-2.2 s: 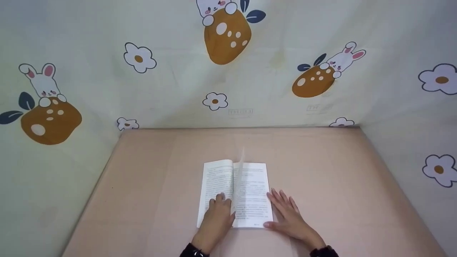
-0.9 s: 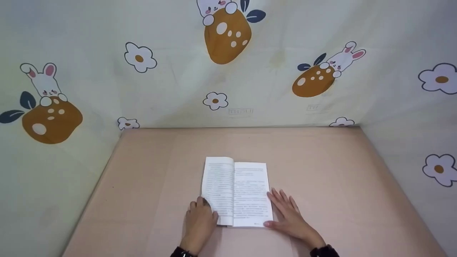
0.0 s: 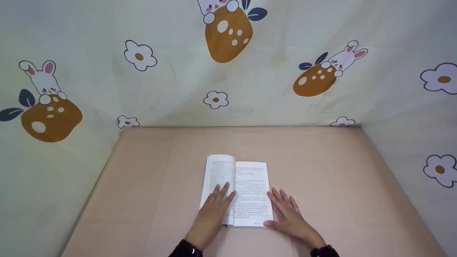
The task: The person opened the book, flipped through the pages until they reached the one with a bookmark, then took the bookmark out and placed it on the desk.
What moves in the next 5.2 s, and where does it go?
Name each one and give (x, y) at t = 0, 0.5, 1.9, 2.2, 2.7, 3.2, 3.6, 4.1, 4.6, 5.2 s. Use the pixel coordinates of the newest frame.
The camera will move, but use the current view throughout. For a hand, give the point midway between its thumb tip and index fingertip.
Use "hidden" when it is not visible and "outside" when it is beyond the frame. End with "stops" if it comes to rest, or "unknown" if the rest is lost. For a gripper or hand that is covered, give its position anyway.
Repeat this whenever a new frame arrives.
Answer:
left hand: (221, 206) (226, 204) (245, 215) (246, 216) (247, 217) (246, 216) (246, 215) (245, 215) (243, 215) (237, 206)

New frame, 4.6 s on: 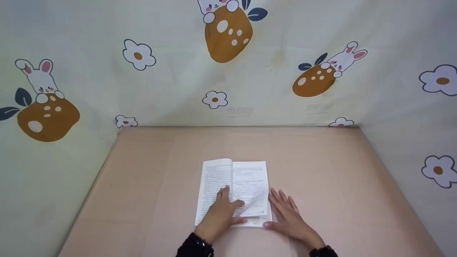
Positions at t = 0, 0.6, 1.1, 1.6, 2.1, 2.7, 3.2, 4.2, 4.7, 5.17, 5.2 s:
left hand: (242, 215) (236, 207) (230, 203) (220, 206) (212, 213) (206, 206) (200, 210) (214, 204) (219, 209) (228, 205) (229, 205)

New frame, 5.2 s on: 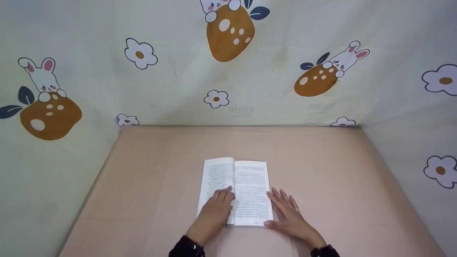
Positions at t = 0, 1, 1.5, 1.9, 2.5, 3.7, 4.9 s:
left hand: (230, 204) (233, 204) (239, 211) (243, 216) (242, 215) (234, 203) (229, 205)

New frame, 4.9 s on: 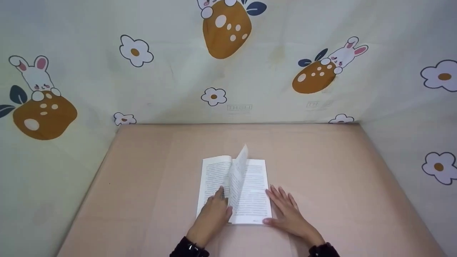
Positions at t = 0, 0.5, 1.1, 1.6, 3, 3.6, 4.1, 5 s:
left hand: (227, 204) (220, 205) (217, 210) (210, 200) (202, 210) (219, 200) (222, 204) (233, 206)

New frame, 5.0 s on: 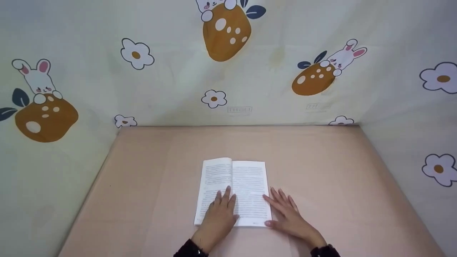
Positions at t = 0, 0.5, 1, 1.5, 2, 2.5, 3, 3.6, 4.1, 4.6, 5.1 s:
left hand: (233, 208) (245, 219) (246, 219) (246, 218) (246, 218) (245, 217) (243, 216) (239, 210) (233, 208) (227, 205) (214, 204)

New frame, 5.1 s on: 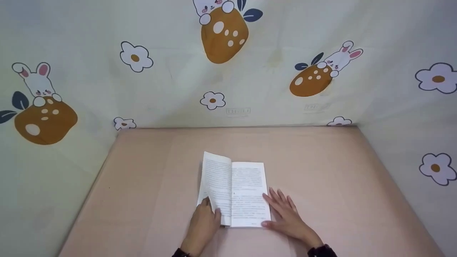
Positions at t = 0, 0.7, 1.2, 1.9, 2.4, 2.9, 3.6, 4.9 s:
left hand: (213, 205) (203, 209) (197, 212) (195, 215) (205, 198) (221, 209) (223, 204) (234, 213)

